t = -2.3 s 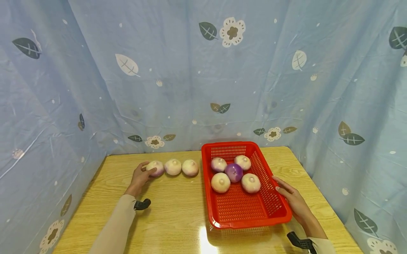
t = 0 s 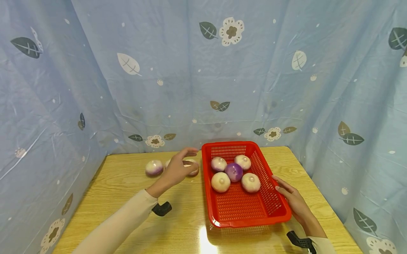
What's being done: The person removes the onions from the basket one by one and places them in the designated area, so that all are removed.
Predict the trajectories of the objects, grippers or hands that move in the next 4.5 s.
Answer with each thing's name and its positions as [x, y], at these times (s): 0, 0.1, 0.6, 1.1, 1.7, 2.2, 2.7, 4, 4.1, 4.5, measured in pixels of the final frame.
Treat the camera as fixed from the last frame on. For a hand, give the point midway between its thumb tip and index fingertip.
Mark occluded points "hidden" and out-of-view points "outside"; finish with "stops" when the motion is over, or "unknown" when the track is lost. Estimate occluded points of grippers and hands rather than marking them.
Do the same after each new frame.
left hand: [200, 158] [206, 159] [228, 160] [241, 163] [247, 173] [252, 175] [255, 180] [258, 178] [258, 176] [251, 172]

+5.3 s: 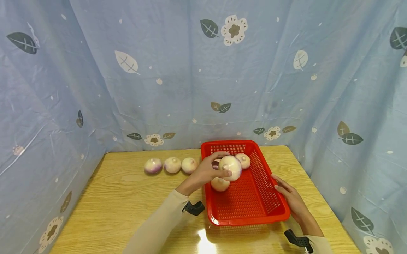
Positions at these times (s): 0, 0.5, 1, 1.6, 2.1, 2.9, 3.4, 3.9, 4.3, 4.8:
white onion with purple tinge: [230, 168] [214, 173] [199, 175] [192, 183] stops
left hand: [232, 164] [216, 169] [200, 172] [192, 180] [190, 181] [182, 177] [183, 173] [191, 167] [199, 161] [215, 152]

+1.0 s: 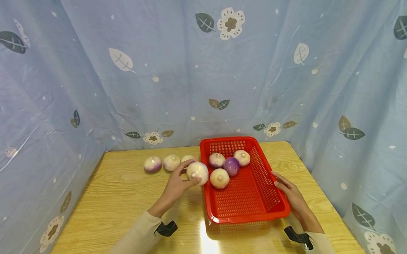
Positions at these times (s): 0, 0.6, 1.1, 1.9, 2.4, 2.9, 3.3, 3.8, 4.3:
white onion with purple tinge: [197, 174] [191, 181] [189, 183] stops
left hand: [198, 170] [191, 178] [190, 179] [181, 176] [181, 171] [189, 166] [197, 159] [213, 151] [229, 151]

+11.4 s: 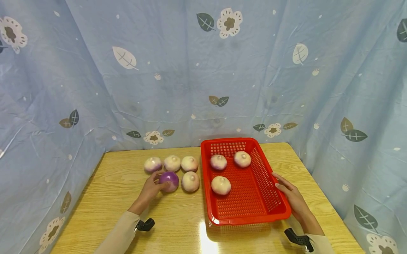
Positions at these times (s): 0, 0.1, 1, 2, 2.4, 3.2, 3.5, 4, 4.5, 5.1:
cream white onion: [221, 186] [221, 186] [221, 186] [221, 186] [221, 186] [221, 186] [221, 186] [222, 186] [226, 186] [230, 182]
left hand: [167, 179] [165, 178] [172, 160] [215, 159] [231, 167] [233, 177] [234, 182] [231, 187] [234, 187] [238, 182]

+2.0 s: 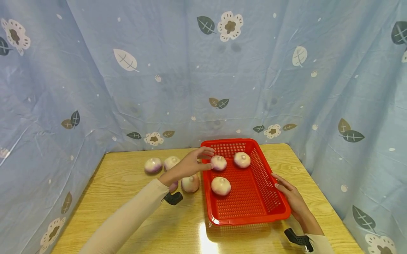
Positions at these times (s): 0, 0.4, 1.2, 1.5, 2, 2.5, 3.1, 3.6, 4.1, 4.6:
cream white onion: [221, 186] [221, 186] [221, 186] [221, 186] [222, 186] [226, 186] [230, 183] [220, 175] [206, 172] [186, 171]
left hand: [215, 159] [231, 167] [233, 177] [234, 183] [231, 187] [234, 188] [238, 183] [229, 174] [213, 170] [191, 168]

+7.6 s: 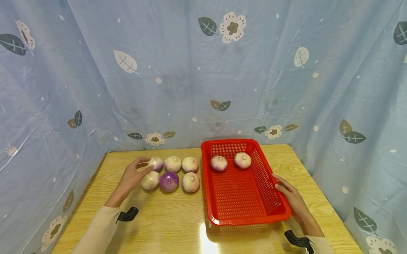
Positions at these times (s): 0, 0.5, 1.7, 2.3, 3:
left hand: [151, 163] [166, 158] [212, 155] [222, 150] [225, 154]

